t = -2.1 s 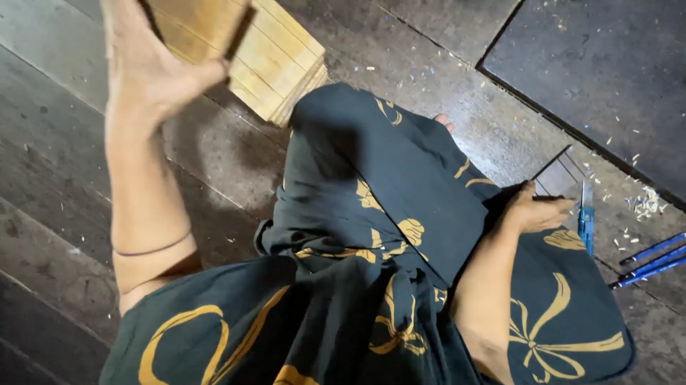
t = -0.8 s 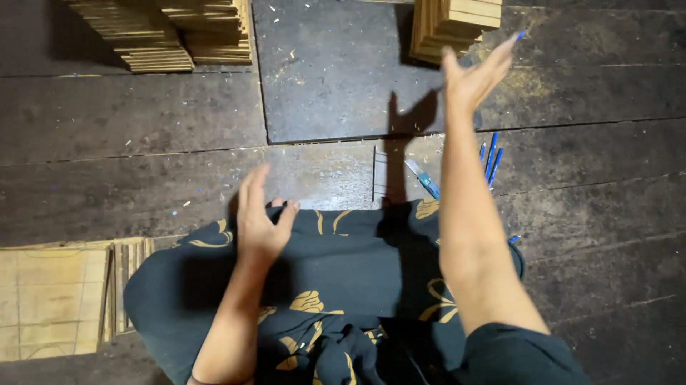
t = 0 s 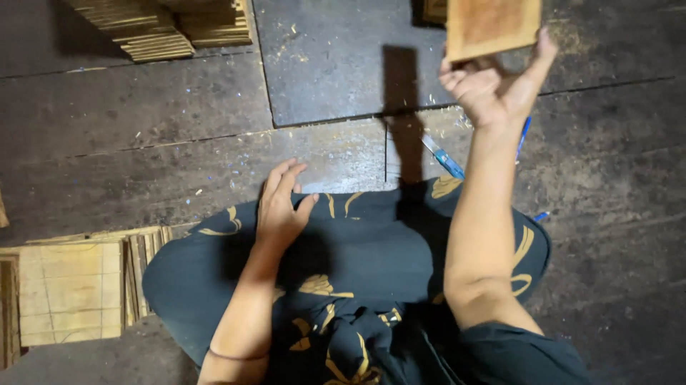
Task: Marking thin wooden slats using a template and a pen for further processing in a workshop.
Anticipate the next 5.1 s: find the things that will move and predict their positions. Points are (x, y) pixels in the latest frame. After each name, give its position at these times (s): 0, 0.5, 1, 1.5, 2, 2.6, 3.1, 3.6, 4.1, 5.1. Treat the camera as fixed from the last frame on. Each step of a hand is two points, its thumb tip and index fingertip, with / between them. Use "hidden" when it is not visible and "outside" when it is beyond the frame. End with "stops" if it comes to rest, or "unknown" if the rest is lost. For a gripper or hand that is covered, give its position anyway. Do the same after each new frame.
thin wooden slat: (493, 24) (337, 156) (324, 151) (326, 147) (323, 153) stops
grey tapered template: (402, 153) (402, 153) (402, 153) (400, 142) (362, 154) (378, 145) (316, 155) (317, 154) stops
short blue pencil: (432, 93) (369, 152) (351, 147) (428, 142) (391, 144) (399, 149) (343, 148) (344, 153) (341, 151) (346, 129)
left hand: (313, 195)/(305, 167) (335, 168)/(318, 148) (320, 183)/(309, 151) (326, 186)/(312, 145) (314, 167)/(297, 141) (329, 186)/(306, 143) (307, 163)/(298, 144) (315, 169)/(305, 147) (321, 170)/(303, 143) (330, 179)/(319, 144)
right hand: (543, 34)/(479, 28) (329, 184)/(369, 153) (332, 183)/(352, 147) (384, 164)/(428, 142) (376, 164)/(399, 145) (368, 171)/(398, 150) (317, 180)/(346, 149) (335, 180)/(347, 153) (332, 175)/(346, 150) (351, 135)/(351, 127)

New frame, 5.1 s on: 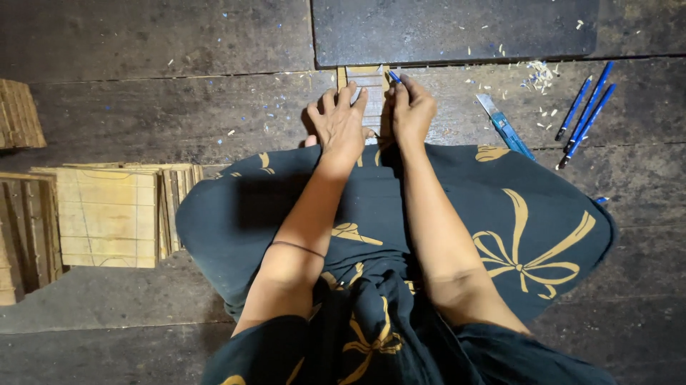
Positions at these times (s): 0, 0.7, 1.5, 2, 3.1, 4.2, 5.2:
short blue pencil: (396, 78) (388, 156) (382, 151) (378, 147) hidden (417, 117) (353, 65)
left hand: (371, 134)/(364, 93) (366, 136)/(362, 92) (362, 131)/(366, 92) (347, 96)/(356, 96) (351, 71)/(372, 3) (373, 124)/(366, 91) (345, 143)/(357, 96)
right hand: (401, 86)/(401, 77) (401, 154)/(402, 165) (396, 129)/(391, 136) (384, 161)/(381, 150) (339, 113)/(341, 111) (422, 130)/(418, 119) (361, 69)/(359, 67)

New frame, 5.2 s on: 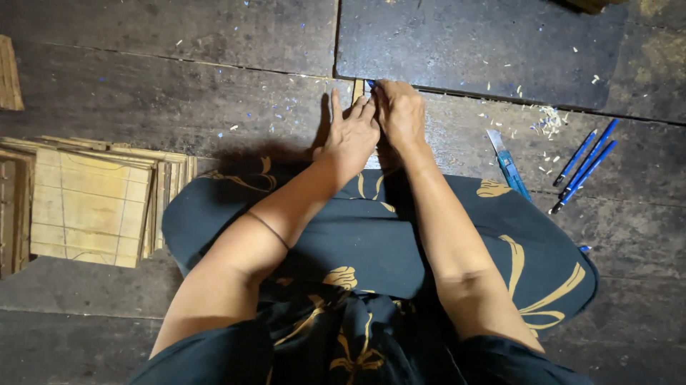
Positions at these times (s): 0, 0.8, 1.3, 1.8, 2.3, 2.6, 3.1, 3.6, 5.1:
thin wooden slat: (373, 109) (373, 109) (373, 109) (373, 109) (373, 109) (373, 109) (373, 109) (373, 109) (176, 184)
grey tapered template: (375, 111) (375, 112) (370, 110) (376, 121) (379, 119) (382, 119) (381, 119) (381, 120) (436, 142)
short blue pencil: (372, 84) hidden hidden (379, 156) (373, 156) (376, 155) (380, 153) hidden (478, 142)
left hand: (350, 161)/(370, 116) (323, 166)/(371, 113) (323, 164)/(363, 130) (345, 154)/(371, 116) (357, 139)/(370, 126) (340, 156)/(364, 131) (344, 149)/(365, 130) (354, 142)/(369, 129) (188, 270)/(50, 204)
right hand: (379, 90)/(377, 87) (403, 87)/(400, 92) (390, 99)/(396, 100) (386, 164)/(384, 158) (373, 165)/(374, 165) (368, 180)/(364, 171) (376, 166)/(376, 159) (400, 172)/(398, 159) (430, 140)/(478, 138)

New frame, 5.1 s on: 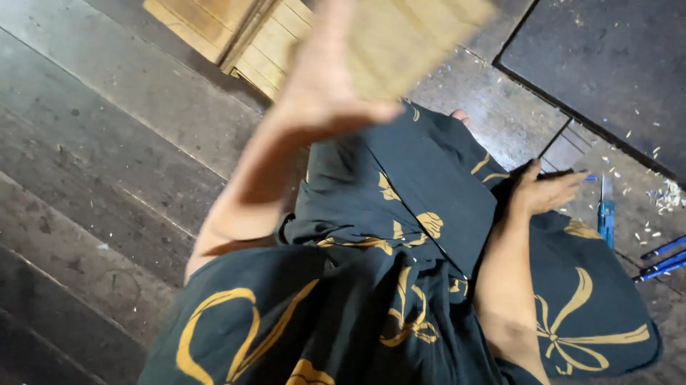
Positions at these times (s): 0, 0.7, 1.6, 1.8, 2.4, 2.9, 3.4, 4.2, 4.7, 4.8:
thin wooden slat: (413, 41) outside (219, 51) hidden hidden hidden hidden hidden hidden hidden
thin wooden slat: hidden hidden hidden hidden outside outside (525, 126) (515, 107) stops
short blue pencil: (588, 179) (586, 174) (603, 176) (607, 177) outside outside (569, 151) (552, 144) (587, 175) (583, 174)
left hand: (398, 100)/outside (231, 32)/outside (238, 35)/(208, 42) (311, 25)/(277, 27) (505, 124)/(529, 93) (506, 117)/(524, 87) (471, 165)/(475, 148) (479, 148)/(484, 151) (473, 122)/(484, 114) (474, 123)/(484, 114)
right hand: (540, 159)/(591, 175) (535, 163)/(587, 168) (542, 164)/(588, 176) (565, 165)/(614, 179) outside outside (495, 152)/(568, 146) (497, 152)/(549, 137) (531, 165)/(572, 170) (530, 164)/(561, 170)

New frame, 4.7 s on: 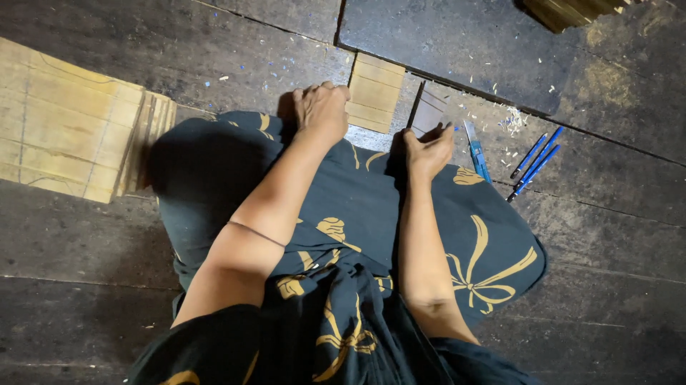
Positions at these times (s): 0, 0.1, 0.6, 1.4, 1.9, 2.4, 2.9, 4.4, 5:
grey tapered template: (430, 109) (430, 110) (373, 100) (378, 90) (379, 94) (388, 85) stops
short blue pencil: (454, 128) (451, 130) (406, 113) (402, 107) (410, 108) (407, 105) (403, 89) (414, 113) (410, 115)
blue utility knife: (477, 152) (477, 152) (477, 152) (477, 152) (477, 152) (477, 152) (478, 147) (419, 125) (494, 126)
left hand: (342, 114)/(349, 101) (343, 114)/(349, 102) (351, 125)/(354, 106) (352, 122)/(366, 87) (364, 127)/(369, 86) (397, 100)/(401, 96) (404, 92)/(406, 91) (402, 121)/(412, 124) (405, 123)/(415, 112)
right hand: (408, 133)/(442, 127) (408, 135)/(433, 132) (362, 131)/(400, 108) (376, 126)/(397, 104) (414, 120)/(416, 108) (411, 122)/(411, 109) (474, 146)/(488, 134) (418, 126)/(424, 101) (489, 128)/(489, 110)

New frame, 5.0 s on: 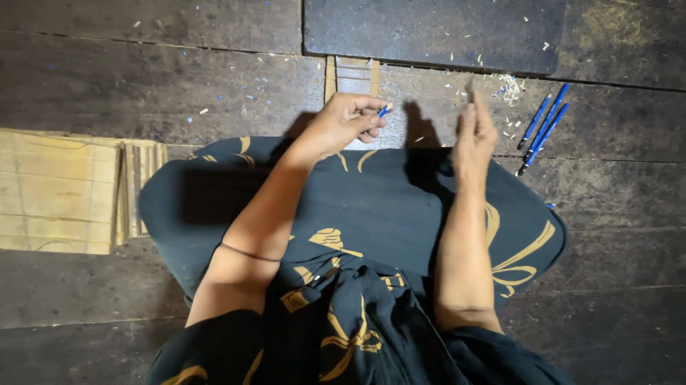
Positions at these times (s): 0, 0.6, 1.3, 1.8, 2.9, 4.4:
blue utility knife: (473, 105) (389, 118) (450, 108) (390, 120) (389, 119) (385, 116)
right hand: (468, 108)/(466, 88) (388, 120)/(387, 96) (444, 107)/(443, 90) (388, 121)/(387, 97) (388, 119)/(388, 91) (383, 119)/(381, 96)

